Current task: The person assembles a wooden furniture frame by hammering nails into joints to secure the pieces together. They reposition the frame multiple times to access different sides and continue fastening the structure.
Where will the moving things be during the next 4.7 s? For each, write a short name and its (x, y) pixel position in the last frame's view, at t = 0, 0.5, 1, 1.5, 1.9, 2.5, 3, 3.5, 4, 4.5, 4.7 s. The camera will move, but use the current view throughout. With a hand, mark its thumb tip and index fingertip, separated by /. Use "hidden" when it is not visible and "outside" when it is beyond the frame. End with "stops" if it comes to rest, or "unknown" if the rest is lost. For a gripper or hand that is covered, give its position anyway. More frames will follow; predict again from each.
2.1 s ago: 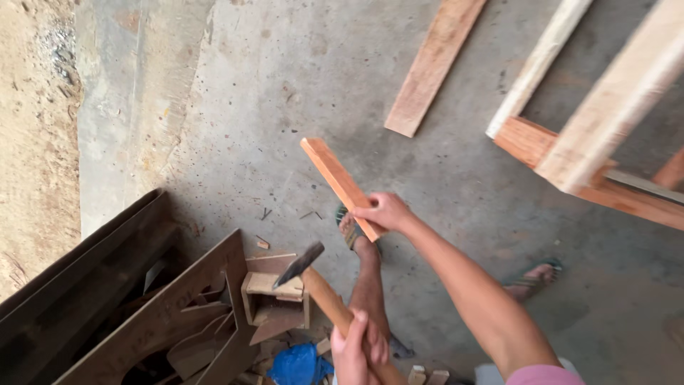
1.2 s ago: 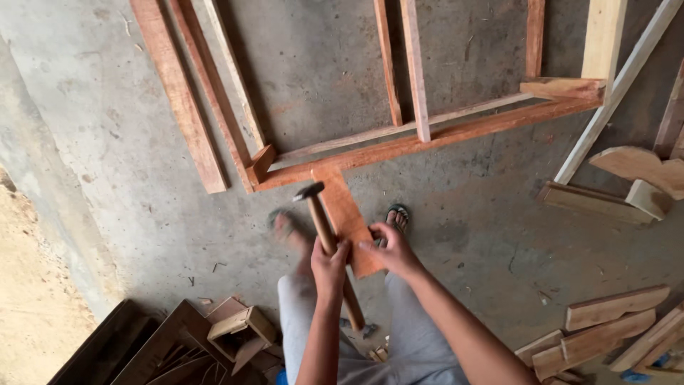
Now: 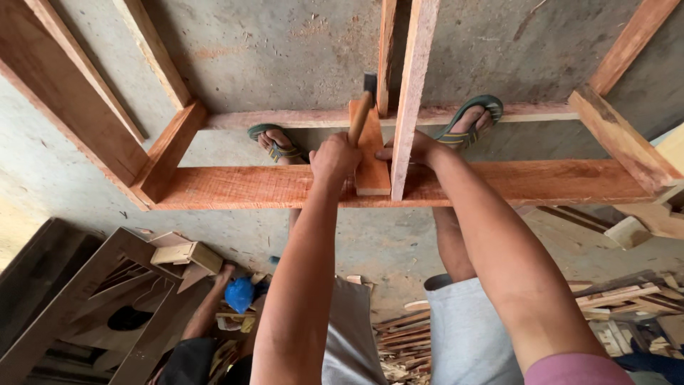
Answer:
wooden-handled hammer: (356, 128) (360, 128) (360, 123) (356, 125) (355, 121) (368, 129) stops
bunch of nails: hidden hidden hidden hidden hidden (484, 141) (483, 176) (396, 190) (375, 181) (390, 185) (386, 188)
left hand: (352, 149)/(350, 143) (357, 152)/(350, 146) (362, 154)/(351, 144) (363, 159)/(349, 149) (357, 154)/(348, 139) (365, 161)/(360, 143) (362, 157)/(359, 142) (360, 147)/(360, 137) stops
right hand: (377, 155)/(388, 157) (381, 162)/(384, 157) (384, 164)/(389, 154) (384, 166)/(379, 136) (386, 168)/(383, 139) (488, 135)/(474, 125) (482, 172)/(474, 163) (397, 187)/(393, 175) (382, 174)/(380, 170) (369, 170)/(376, 166) (368, 169)/(374, 165)

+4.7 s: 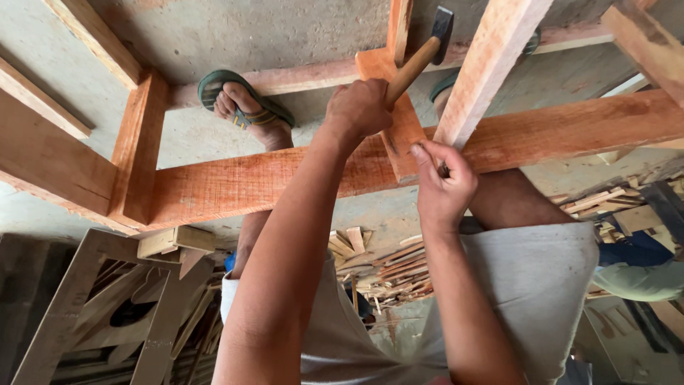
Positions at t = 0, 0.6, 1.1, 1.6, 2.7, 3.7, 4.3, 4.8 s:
wooden-handled hammer: (394, 89) (394, 90) (393, 84) (281, 123) (348, 142) (350, 145) (324, 196) (356, 189)
short orange wooden plank: (397, 118) (396, 117) (396, 111) (403, 104) (403, 104) (397, 115) (390, 128) (394, 117)
bunch of nails: (442, 170) (436, 173) (429, 175) hidden hidden hidden hidden hidden
left hand: (385, 114)/(383, 102) (384, 117)/(382, 104) (382, 108)/(380, 97) (281, 155)/(263, 114) (336, 170)/(334, 128) (338, 181)/(330, 144) (316, 255)/(294, 211) (336, 270)/(316, 221)
right hand: (416, 149)/(423, 144) (413, 147)/(424, 141) (409, 149)/(419, 148) (407, 149)/(415, 147) (405, 151)/(414, 149) (395, 91)/(395, 107) (383, 107)/(387, 102) (386, 95)/(409, 122)

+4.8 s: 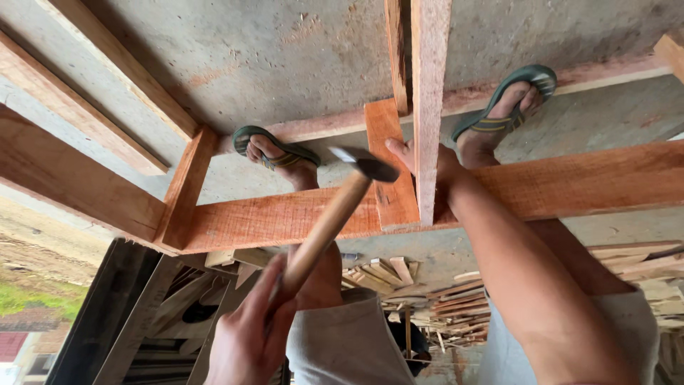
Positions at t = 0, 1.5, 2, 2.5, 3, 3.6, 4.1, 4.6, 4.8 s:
wooden-handled hammer: (320, 237) (295, 259) (343, 238) (306, 232) (265, 211) (272, 194) (265, 182) (273, 164) (272, 157)
bunch of nails: hidden hidden hidden hidden (392, 129) (373, 124) (366, 129) (371, 119) (374, 115)
left hand: (292, 309)/(277, 265) (309, 306)/(302, 281) (307, 299)/(305, 282) (302, 277)/(286, 248) (276, 257)/(268, 238) (279, 239)/(264, 217) (272, 227)/(256, 206) (277, 203)/(261, 181) (276, 199)/(260, 177)
right hand: (385, 143)/(412, 167) (387, 153)/(392, 146) (386, 158)/(395, 141) (386, 147)/(403, 146) (400, 117)/(382, 122) (370, 123)/(357, 115) (364, 114)/(355, 120) (377, 90)/(374, 104) (369, 100)/(356, 110)

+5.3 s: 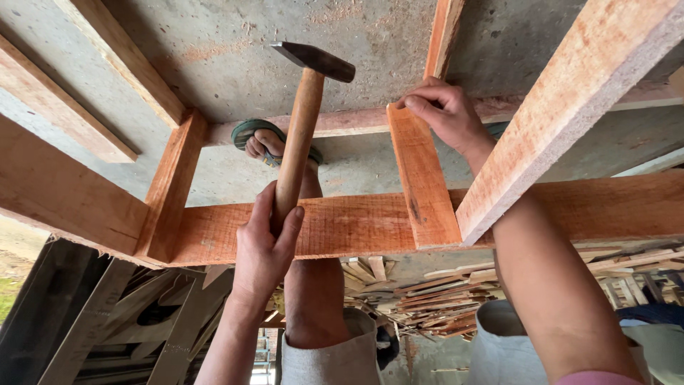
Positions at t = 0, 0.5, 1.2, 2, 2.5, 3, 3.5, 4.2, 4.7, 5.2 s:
wooden-handled hammer: (295, 155) (312, 134) (313, 125) (344, 124) (340, 116) (353, 133) (355, 122) (319, 82) (325, 80) (281, 69)
left hand: (300, 208)/(278, 181) (310, 178)/(292, 147) (308, 162)/(295, 134) (329, 160)/(319, 127) (321, 161)/(312, 125) (329, 171)/(321, 142) (331, 164)/(324, 133) (296, 146)/(285, 115) (306, 142)/(296, 113) (284, 133)/(273, 109)
right hand: (407, 103)/(401, 107) (400, 106)/(406, 98) (401, 100)/(407, 96) (399, 102)/(404, 98) (407, 104)/(409, 100) (422, 144)/(429, 169) (420, 141)/(418, 150) (422, 143)/(421, 161) (422, 144)/(427, 166) (426, 142)/(426, 165)

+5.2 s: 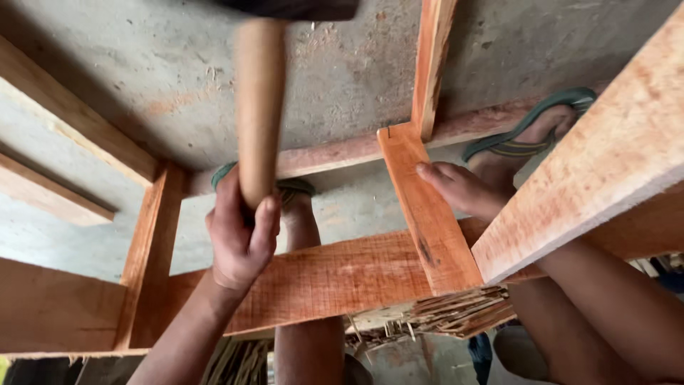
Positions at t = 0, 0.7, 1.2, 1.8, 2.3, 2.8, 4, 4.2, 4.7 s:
wooden-handled hammer: (259, 134) (326, 158) (321, 160) (139, 98) (280, 158) (328, 175) (312, 162) (308, 160) (334, 173)
bunch of nails: hidden hidden (463, 167) (468, 151) (470, 161) hidden hidden hidden hidden
steel nail: hidden hidden hidden hidden hidden (441, 142) (402, 131) (401, 133) (403, 142)
left hand: (271, 203)/(256, 176) (310, 198)/(298, 171) (304, 202)/(291, 176) (257, 193)/(249, 169) (294, 195)/(285, 174) (317, 206)/(299, 195) (302, 200)/(288, 185) (299, 197)/(287, 187) (310, 217)/(298, 194)
right hand: (423, 172)/(426, 193) (442, 178)/(440, 166) (466, 157)/(457, 161) (475, 146)/(471, 151) (480, 146)/(476, 141) (449, 145)/(447, 134) (403, 136)/(409, 128) (401, 139)/(407, 131) (402, 143)/(408, 136)

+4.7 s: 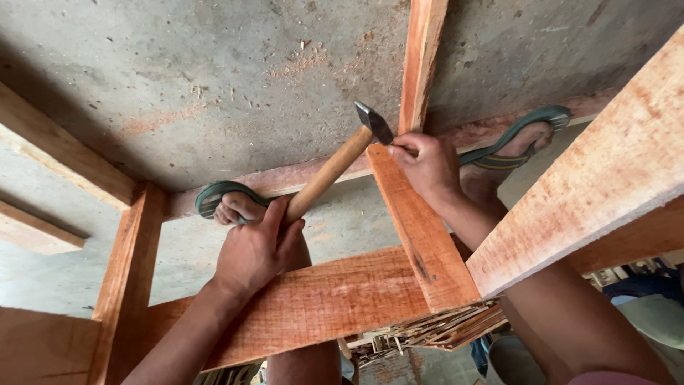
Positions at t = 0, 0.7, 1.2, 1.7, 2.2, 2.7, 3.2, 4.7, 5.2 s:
wooden-handled hammer: (322, 180) (332, 176) (326, 176) (333, 185) (332, 174) (329, 165) (316, 144) (293, 137) (254, 145)
left hand: (297, 226)/(284, 202) (308, 218)/(296, 198) (305, 220)/(292, 198) (304, 229)/(291, 208) (309, 218)/(295, 207) (308, 205)/(296, 185) (291, 215)/(276, 190) (285, 174)/(274, 170) (264, 195)/(253, 201)
right hand: (390, 148)/(395, 141) (391, 148)/(395, 144) (391, 149)/(394, 143) (416, 194)/(437, 223) (422, 195)/(441, 215) (420, 184)/(442, 211) (420, 191)/(445, 214) (421, 195)/(444, 214) (519, 149)/(505, 133)

